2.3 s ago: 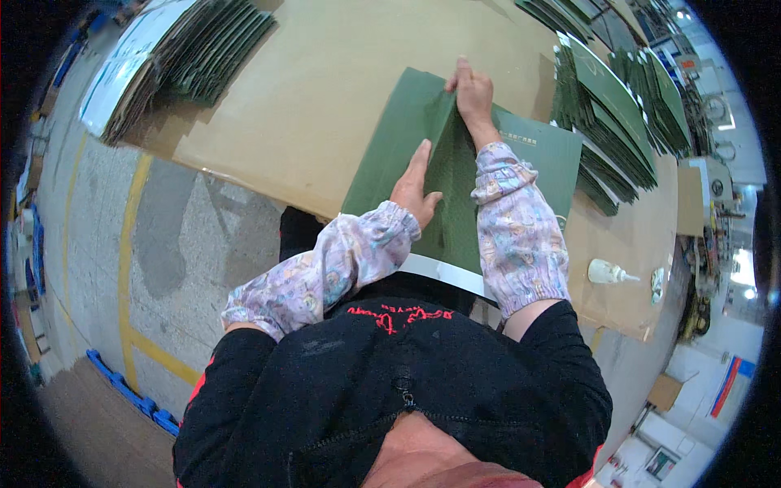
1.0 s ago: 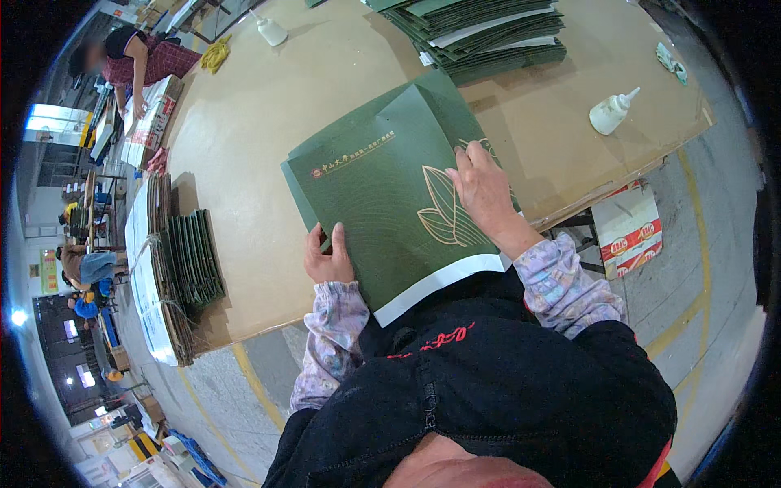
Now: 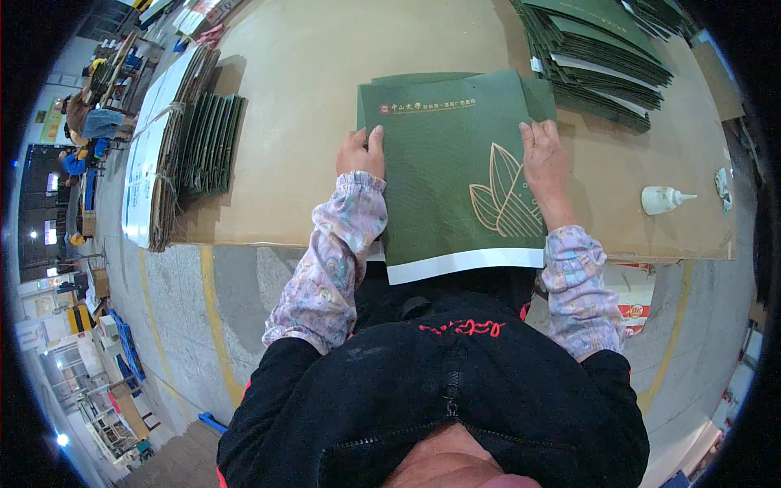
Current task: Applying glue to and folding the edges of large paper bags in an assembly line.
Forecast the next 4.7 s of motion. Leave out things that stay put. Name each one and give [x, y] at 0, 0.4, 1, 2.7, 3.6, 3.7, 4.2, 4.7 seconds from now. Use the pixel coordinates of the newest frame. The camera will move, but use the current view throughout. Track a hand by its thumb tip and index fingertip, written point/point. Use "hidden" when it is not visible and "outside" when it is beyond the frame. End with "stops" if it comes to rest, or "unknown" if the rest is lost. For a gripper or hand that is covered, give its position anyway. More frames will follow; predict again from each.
left hand: [383, 130]/[369, 136] [371, 126]/[363, 126] [383, 117]/[375, 121] [384, 209]/[373, 182] [431, 151]/[386, 122] [434, 153]/[388, 123] [425, 142]/[379, 111] [425, 108]/[377, 83]
right hand: [526, 127]/[531, 132] [520, 106]/[531, 114] [521, 84]/[530, 95] [536, 183]/[538, 151] [520, 187]/[524, 155] [512, 176]/[521, 142] unknown

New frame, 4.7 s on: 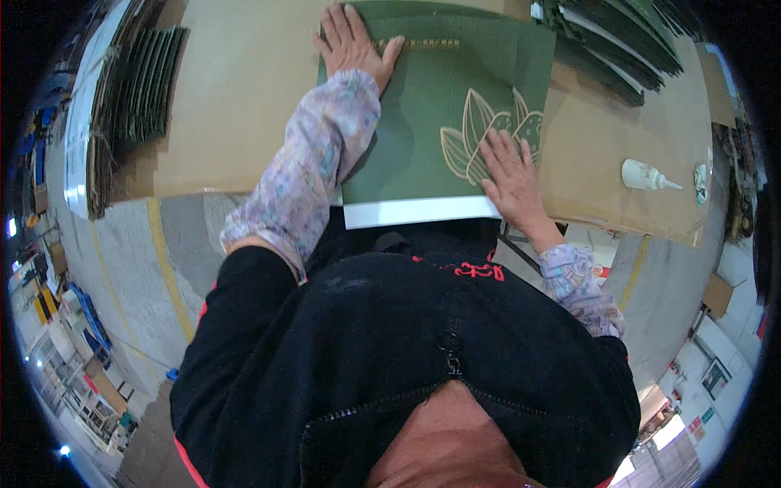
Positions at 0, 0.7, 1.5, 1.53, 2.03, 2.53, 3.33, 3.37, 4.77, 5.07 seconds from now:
green paper bag with gold leaf print: [430, 112] [422, 124] [429, 117] [428, 117] [426, 122] [427, 116] [427, 122] [427, 122] [428, 94] [428, 102]
left hand: [400, 40]/[347, 8] [357, 222]/[370, 177] [356, 199]/[352, 168] [358, 202]/[353, 169] [350, 204]/[357, 180] [353, 203]/[354, 179] [342, 195]/[352, 171] [343, 195]/[352, 171] [429, 170]/[430, 127] [379, 164]/[373, 119]
right hand: [482, 178]/[482, 137] [500, 226]/[493, 171] [511, 207]/[501, 183] [511, 206]/[501, 184] [508, 204]/[502, 181] [509, 203]/[504, 181] [511, 202]/[505, 183] [510, 202]/[505, 183] [429, 152]/[416, 117] [486, 131]/[494, 93]

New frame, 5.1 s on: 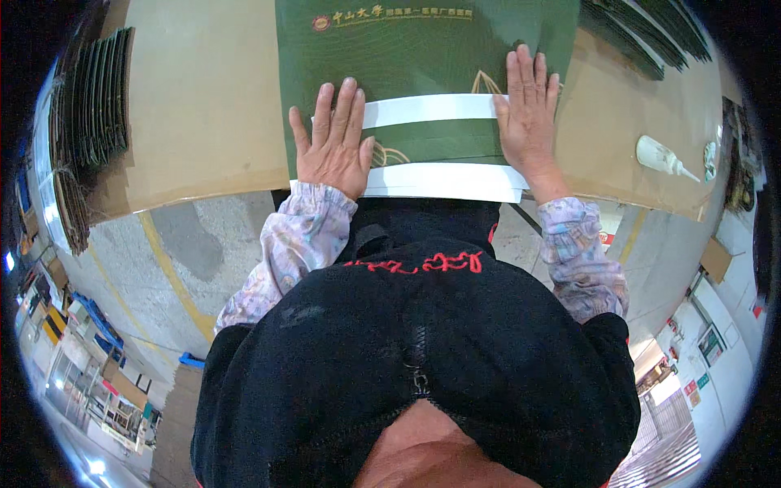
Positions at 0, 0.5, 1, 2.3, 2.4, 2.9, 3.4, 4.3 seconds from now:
green paper bag with gold leaf print: [421, 67] [417, 56] [422, 67] [426, 83] [427, 84] [430, 78] stops
left hand: [368, 143]/[356, 93] [394, 134]/[374, 86] [355, 158]/[302, 133] [336, 170]/[334, 155] [334, 178]/[336, 166] [344, 177]/[329, 165] [345, 171]/[326, 171] [329, 161]/[312, 144]
right hand: [492, 99]/[504, 56] [404, 114]/[389, 68] [509, 107]/[559, 78] [539, 164]/[528, 161] [537, 170]/[527, 162] [525, 167]/[530, 159] [513, 163]/[535, 164] [519, 149]/[540, 143]

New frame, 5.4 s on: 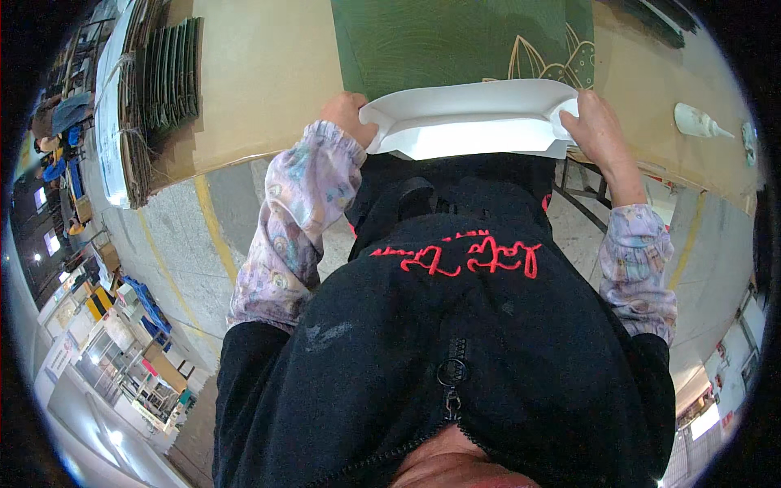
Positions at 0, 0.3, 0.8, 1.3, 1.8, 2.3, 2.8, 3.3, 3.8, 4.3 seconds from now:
green paper bag with gold leaf print: [466, 51] [465, 53] [465, 52] [465, 52] [468, 53] [471, 50] [476, 50] [478, 55] [468, 59] [464, 32]
left hand: [372, 127]/[369, 110] [369, 125]/[368, 113] [371, 112]/[366, 105] [380, 104]/[368, 92] [399, 92]/[386, 76] [389, 104]/[394, 94] [397, 101]/[402, 92] [386, 142]/[368, 96] [447, 152]/[402, 94] [370, 117]/[351, 83]
right hand: [568, 113]/[579, 109] [570, 110]/[574, 107] [575, 110]/[580, 106] [567, 111]/[574, 103] [571, 124]/[582, 120] [576, 109]/[584, 104] [582, 97]/[582, 90] [574, 89]/[576, 93] [552, 113]/[577, 68] [550, 115]/[567, 72]

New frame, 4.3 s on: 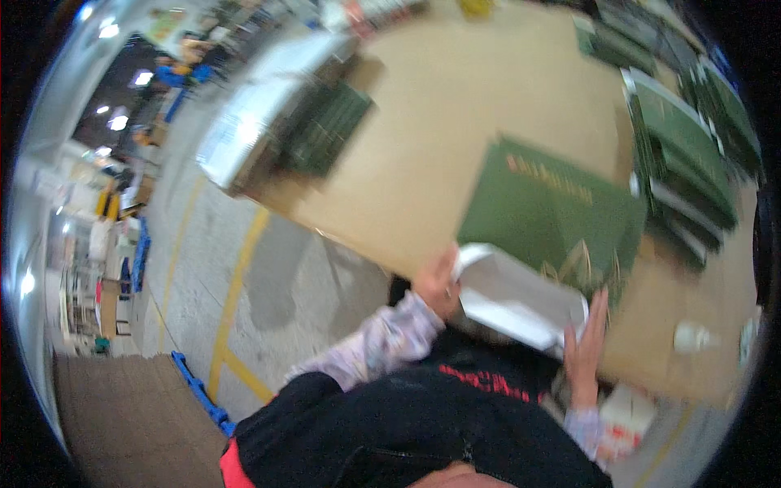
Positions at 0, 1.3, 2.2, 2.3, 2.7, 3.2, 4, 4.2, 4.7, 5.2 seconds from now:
green paper bag with gold leaf print: [543, 244] [538, 231] [556, 241] [553, 242] [548, 240] [545, 244] [556, 235] [561, 235] [554, 246] [547, 245]
left hand: [449, 277]/[453, 245] [445, 261]/[442, 228] [462, 264]/[467, 238] [463, 266]/[468, 239] [456, 242]/[466, 225] [459, 248]/[466, 232] [475, 237]/[482, 221] [492, 251]/[501, 217] [493, 271]/[501, 228] [493, 299]/[488, 242]
right hand: [574, 322]/[599, 292] [562, 326]/[585, 297] [490, 300]/[474, 282] [484, 286]/[470, 269] [482, 271]/[466, 255] [477, 272]/[467, 257] [485, 270]/[482, 257] [483, 264]/[480, 252] [597, 336]/[621, 310] [548, 316]/[588, 281]

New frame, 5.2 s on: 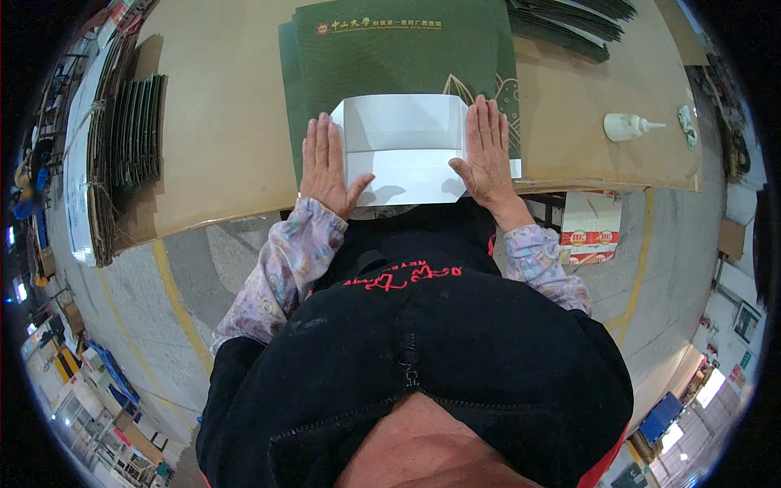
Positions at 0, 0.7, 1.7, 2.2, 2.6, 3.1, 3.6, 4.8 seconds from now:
green paper bag with gold leaf print: [403, 91] [397, 101] [393, 101] [394, 102] [395, 106] [391, 104] stops
left hand: [375, 177]/[334, 123] [374, 162]/[351, 114] [345, 202]/[354, 164] [342, 202]/[350, 192] [344, 207]/[346, 189] [341, 194]/[340, 185] [345, 182]/[317, 146] [335, 161]/[329, 142]
right hand: [447, 163]/[475, 107] [453, 155]/[458, 112] [468, 188]/[465, 159] [473, 193]/[465, 174] [482, 186]/[468, 169] [466, 170]/[475, 164] [461, 153]/[486, 118] [470, 138]/[478, 117]

